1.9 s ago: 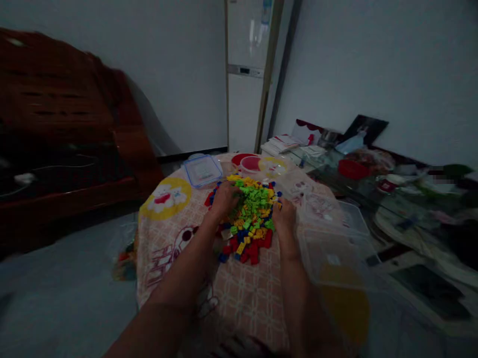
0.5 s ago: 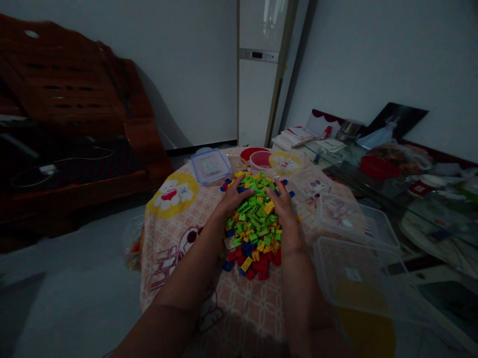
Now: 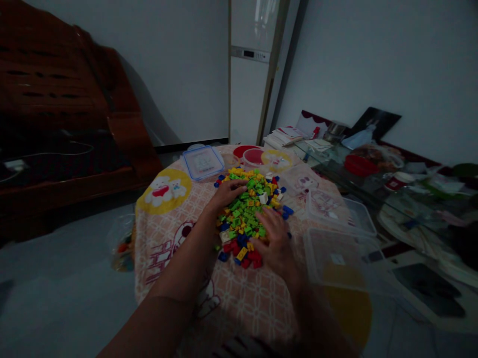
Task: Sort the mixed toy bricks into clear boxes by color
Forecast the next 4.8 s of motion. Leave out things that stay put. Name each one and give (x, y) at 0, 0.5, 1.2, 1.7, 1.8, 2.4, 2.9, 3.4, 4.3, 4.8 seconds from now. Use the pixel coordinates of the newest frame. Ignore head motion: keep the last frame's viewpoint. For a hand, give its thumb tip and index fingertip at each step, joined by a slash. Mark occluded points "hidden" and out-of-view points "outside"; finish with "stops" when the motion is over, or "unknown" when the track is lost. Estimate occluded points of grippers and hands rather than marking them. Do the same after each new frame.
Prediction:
left hand: (249, 187)/(249, 184) (243, 179)/(249, 186) (223, 180)/(227, 178) (228, 187)/(226, 180) (231, 187)/(227, 180) (240, 184)/(239, 177) (233, 181)/(236, 178) (231, 185)/(225, 189) (248, 174)/(246, 171) (245, 171)/(248, 171)
right hand: (255, 236)/(254, 213) (251, 224)/(240, 206) (271, 176)/(269, 177) (260, 175)/(263, 177) (260, 176)/(263, 178) (255, 182)/(255, 184) (274, 200)/(272, 192) (288, 244)/(289, 235) unknown

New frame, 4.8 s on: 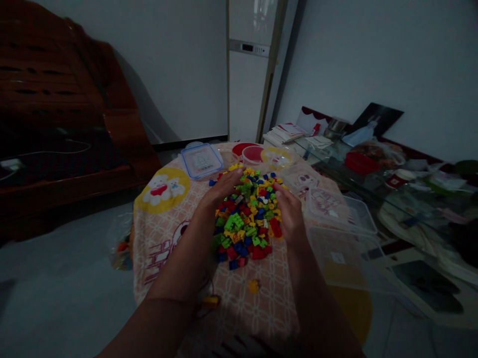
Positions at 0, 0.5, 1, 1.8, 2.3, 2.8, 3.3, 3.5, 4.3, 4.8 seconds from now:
large clear plastic box: (344, 261) (344, 261) (344, 261) (344, 261) (343, 258) (337, 252) (335, 252) (337, 252) (355, 252) (352, 250)
left hand: (244, 169)/(246, 169) (218, 161)/(223, 164) (214, 160)/(218, 162) (213, 167)/(213, 166) (207, 184)/(204, 177) (211, 203)/(208, 193) (222, 258)/(222, 237) (233, 277)/(232, 251) (244, 246)/(245, 226) (256, 225)/(261, 209)
right hand: (275, 193)/(270, 186) (213, 263)/(209, 265) (249, 219)/(241, 207) (239, 241)/(232, 230) (324, 215)/(320, 210) (330, 220)/(326, 225) (327, 217)/(322, 221) (328, 219)/(323, 212) (321, 251)/(312, 240) (318, 252)/(311, 241)

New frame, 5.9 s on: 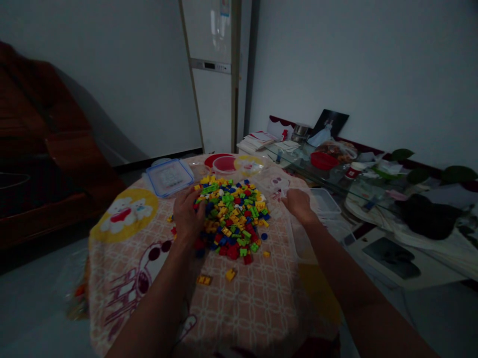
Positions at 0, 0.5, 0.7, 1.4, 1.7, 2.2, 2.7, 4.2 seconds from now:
small clear plastic box: (273, 180) (274, 179) (281, 177) (290, 177) stops
round clear plastic tub: (225, 166) (225, 166) (225, 166) (225, 166) (225, 166) (225, 166) (225, 166) (236, 166)
clear plastic container: (250, 166) (250, 166) (250, 166) (250, 166) (250, 166) (250, 166) (264, 170) (266, 175)
left hand: (202, 201)/(201, 192) (182, 203)/(180, 194) (182, 203)/(181, 195) (184, 204)/(184, 194) (183, 204)/(183, 195) (183, 205)/(184, 198) (184, 204)/(186, 198) (189, 205)/(192, 201)
right hand: (282, 199)/(285, 198) (267, 186)/(268, 185) (275, 183)/(275, 182) (282, 184)/(282, 182) (279, 182)/(280, 181) (259, 173)/(257, 171) (266, 175)/(266, 175) (246, 172)/(246, 174)

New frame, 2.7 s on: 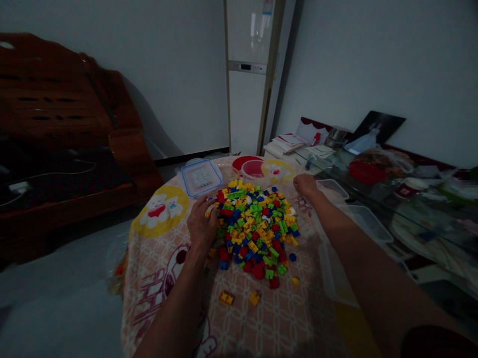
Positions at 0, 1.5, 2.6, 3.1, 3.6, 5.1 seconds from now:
round clear plastic tub: (253, 170) (265, 171) stops
left hand: (213, 208)/(215, 201) (218, 209)/(220, 205) (212, 210)/(214, 206) (220, 213)/(220, 207) (213, 208)/(213, 202) (230, 212)/(230, 206)
right hand: (297, 183)/(296, 183) (276, 178)/(275, 180) unknown

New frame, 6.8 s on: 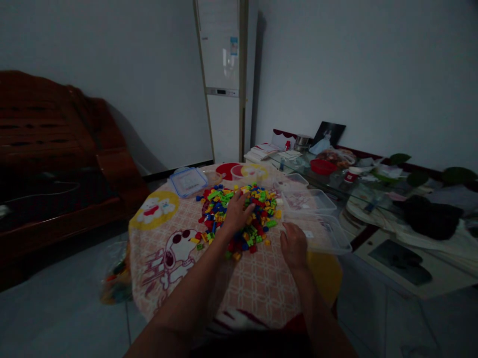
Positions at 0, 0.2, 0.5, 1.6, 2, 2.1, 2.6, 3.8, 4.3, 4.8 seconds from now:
green toy brick: hidden hidden hidden hidden hidden hidden hidden (260, 237) (286, 235) (298, 240)
left hand: (251, 204)/(247, 193) (225, 213)/(219, 202) (224, 245)/(211, 225) (247, 230)/(238, 214) (245, 231)/(239, 217) (246, 232)/(240, 218) (248, 236)/(241, 221) (224, 232)/(222, 221) stops
right hand: (283, 231)/(279, 223) (274, 237)/(268, 229) (259, 246)/(258, 233) (264, 245)/(259, 232) (264, 245)/(258, 233) (264, 245)/(258, 234) (266, 245)/(260, 235) (260, 250)/(252, 242) (286, 237)/(284, 226) (264, 246)/(256, 240)

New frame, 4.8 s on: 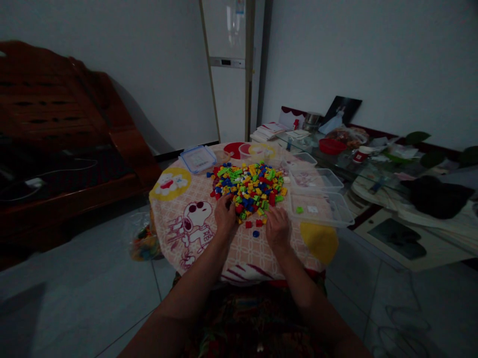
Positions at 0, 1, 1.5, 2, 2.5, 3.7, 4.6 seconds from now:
small green toy brick: hidden (268, 212) (280, 211) (294, 209) stops
green toy brick: hidden hidden hidden hidden (262, 207) (311, 213) (311, 213)
right hand: (269, 217)/(262, 212) (270, 214)/(266, 209) (290, 206)/(285, 201) (263, 212)/(259, 205) (261, 212)/(259, 208) (272, 212)/(266, 208) (271, 212)/(269, 210)

